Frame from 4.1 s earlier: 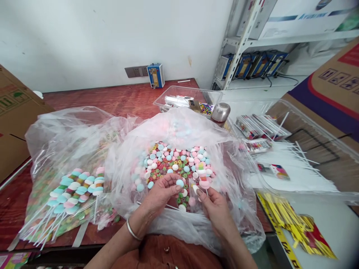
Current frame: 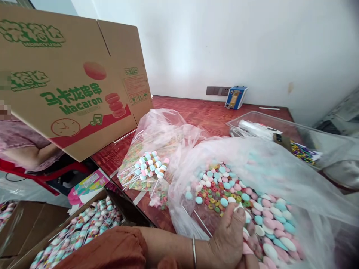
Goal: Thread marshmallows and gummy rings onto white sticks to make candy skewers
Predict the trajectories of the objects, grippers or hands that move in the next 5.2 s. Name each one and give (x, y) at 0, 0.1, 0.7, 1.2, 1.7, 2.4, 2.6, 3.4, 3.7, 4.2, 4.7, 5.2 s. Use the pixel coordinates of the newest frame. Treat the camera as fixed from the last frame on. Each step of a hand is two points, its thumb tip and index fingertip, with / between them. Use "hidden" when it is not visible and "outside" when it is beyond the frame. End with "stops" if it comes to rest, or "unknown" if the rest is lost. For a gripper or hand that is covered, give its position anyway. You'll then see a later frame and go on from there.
candy skewer with pink marshmallow: (245, 233) (237, 229) (182, 191) (154, 172) stops
white skewer stick: hidden hidden (198, 218) (245, 237) (252, 251) (246, 247) (245, 247) (248, 241) (238, 222) (240, 228) (242, 235) (241, 244)
blue and white marshmallow: hidden hidden hidden hidden hidden hidden (205, 173) (219, 183) (232, 196) (235, 206) (239, 219) (240, 236)
right hand: (216, 221)/(211, 206) (220, 230)/(215, 215) (211, 231)/(208, 235) (242, 253)/(234, 256) outside (250, 259)/outside (251, 260)/outside (252, 252)/(237, 249) (242, 238)/(228, 230) (243, 238)/(230, 238) (243, 240)/(231, 242) (239, 246)/(230, 244)

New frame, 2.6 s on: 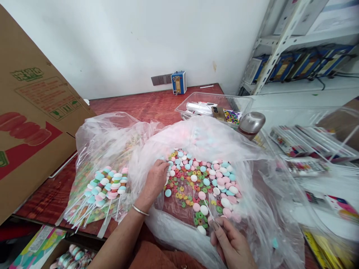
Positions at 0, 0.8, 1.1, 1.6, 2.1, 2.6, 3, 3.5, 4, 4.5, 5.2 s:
white skewer stick: (210, 212) (207, 209) (197, 197) (200, 201) (204, 206) (206, 212) (200, 206) (200, 207) (196, 210) (194, 210) (195, 215)
blue and white marshmallow: (167, 165) (178, 170) (189, 178) (193, 184) (199, 193) (204, 206) (201, 208) (201, 209) (196, 210) (194, 211) (195, 215)
left hand: (167, 168)/(172, 166) (180, 172)/(179, 167) (191, 181)/(190, 176) (196, 187)/(195, 181) (199, 198)/(203, 190) (200, 212)/(210, 201) (173, 184)/(179, 182) (184, 197)/(187, 195) (187, 195)/(188, 196) (183, 192)/(184, 191) (187, 198)/(189, 197)
right hand: (213, 221)/(212, 235) (210, 217)/(203, 220) (201, 210)/(192, 209) (202, 209)/(195, 214) (204, 210)/(198, 216) (204, 216)/(200, 217) (206, 218)/(208, 233) (207, 221)/(208, 235) (203, 222)/(204, 236) (200, 224)/(205, 240) (197, 226)/(197, 238)

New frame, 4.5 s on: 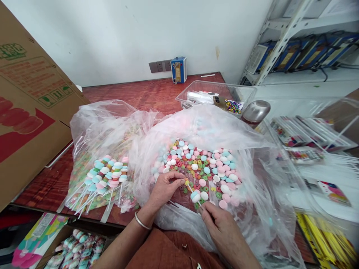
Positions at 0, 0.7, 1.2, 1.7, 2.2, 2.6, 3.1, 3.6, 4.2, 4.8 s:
white skewer stick: (195, 196) (196, 200) (197, 200) (216, 197) (234, 201) (237, 200) (239, 201) (247, 192) (222, 199) (222, 197)
blue and white marshmallow: (195, 197) (196, 200) (197, 200) (216, 197) (234, 202) (237, 200) (239, 201) (247, 191) (223, 201) (222, 197)
yellow gummy ring: (187, 182) (192, 188) (194, 191) (214, 191) (233, 194) (236, 193) (238, 194) (246, 184) (219, 194) (220, 190)
white marshmallow: hidden hidden hidden hidden hidden (206, 193) (216, 179) (226, 186) (212, 173) (215, 178)
left hand: (185, 179)/(185, 179) (188, 185)/(190, 184) (190, 191)/(193, 191) (197, 184)/(201, 182) (194, 167)/(198, 167) (205, 191)/(209, 191) (215, 179)/(218, 176) (229, 192)/(224, 184) (217, 178)/(212, 170) (216, 183)/(217, 176)
right hand: (202, 208)/(206, 222) (199, 210)/(199, 221) (199, 208)/(198, 219) (218, 203)/(222, 219) (237, 208)/(238, 225) (240, 207)/(238, 220) (241, 208)/(238, 220) (238, 199)/(233, 197) (227, 211)/(224, 224) (224, 204)/(219, 213)

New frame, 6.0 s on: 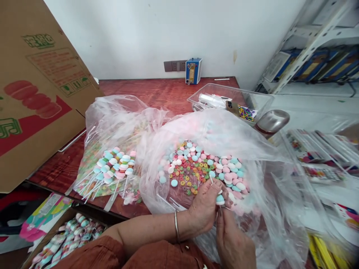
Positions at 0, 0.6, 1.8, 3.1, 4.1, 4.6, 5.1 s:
white skewer stick: (219, 198) (222, 199) (196, 212) (204, 194) (217, 187) (218, 189) (229, 182)
blue and white marshmallow: (220, 200) (222, 200) (196, 214) (204, 196) (218, 189) (219, 190) (229, 183)
yellow gummy ring: hidden (220, 195) (192, 208) (202, 189) (217, 183) (217, 185) (228, 177)
white marshmallow: (216, 186) (217, 189) (189, 203) (200, 183) (215, 178) (216, 179) (229, 171)
small gummy ring: hidden (184, 174) (182, 195) (197, 174) (214, 173) (215, 174) (228, 165)
blue and white marshmallow: hidden hidden hidden hidden hidden (195, 150) (208, 164)
left hand: (222, 182)/(223, 190) (185, 174)/(189, 176) (181, 193)/(182, 194) (196, 171)/(202, 172) (190, 148)/(191, 148) (194, 152)/(198, 149) (211, 168)/(210, 160)
right hand: (218, 215)/(214, 211) (224, 210)/(224, 221) (202, 222)/(199, 230) (209, 207)/(202, 200) (221, 193)/(213, 199) (221, 194)/(212, 200) (225, 189)/(218, 188)

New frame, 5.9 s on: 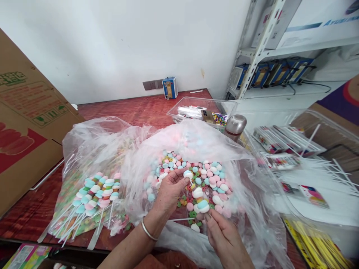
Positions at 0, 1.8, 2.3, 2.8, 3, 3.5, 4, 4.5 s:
white skewer stick: (202, 204) (194, 200) (195, 200) (195, 199) (185, 192) (107, 189) (97, 192) (97, 192)
blue and white marshmallow: (203, 206) (194, 202) (195, 201) (195, 200) (186, 193) hidden hidden hidden
yellow gummy ring: (200, 200) (193, 195) hidden hidden hidden hidden hidden hidden
white marshmallow: (197, 193) (192, 188) (193, 190) (194, 190) hidden hidden hidden hidden
blue and white marshmallow: (188, 175) (187, 176) (189, 178) (189, 179) (176, 173) (107, 175) hidden hidden
white skewer stick: (181, 220) (181, 220) (181, 220) (181, 220) (181, 220) (181, 220) (175, 210) (187, 212)
left hand: (190, 177)/(187, 170) (187, 168)/(188, 169) (191, 175)/(191, 175) (193, 180)/(192, 181) (178, 174)/(179, 166) (105, 179)/(104, 175) (156, 196)/(160, 193) (174, 202)/(176, 199)
right hand: (204, 214)/(201, 228) (192, 206)/(186, 208) unknown

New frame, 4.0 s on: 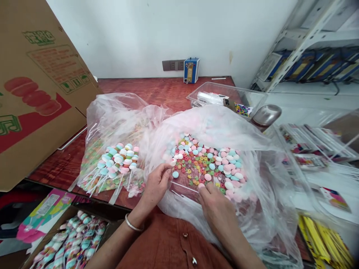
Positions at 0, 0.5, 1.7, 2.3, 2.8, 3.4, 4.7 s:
white skewer stick: (186, 188) (200, 189) (210, 213) (199, 171) (235, 202) (225, 193) (228, 178)
pink marshmallow: hidden hidden hidden (195, 176) (195, 176) (196, 166) (211, 168)
left hand: (173, 170)/(176, 169) (192, 178)/(192, 176) (190, 208)/(191, 205) (185, 211)/(191, 211) (194, 176)/(198, 178) (197, 167)/(202, 161) (221, 172)/(216, 166)
right hand: (203, 192)/(200, 195) (211, 199)/(208, 205) (226, 237)/(221, 233) (208, 183)/(206, 177) (237, 210)/(228, 199) (231, 207)/(223, 205) (229, 181)/(219, 182)

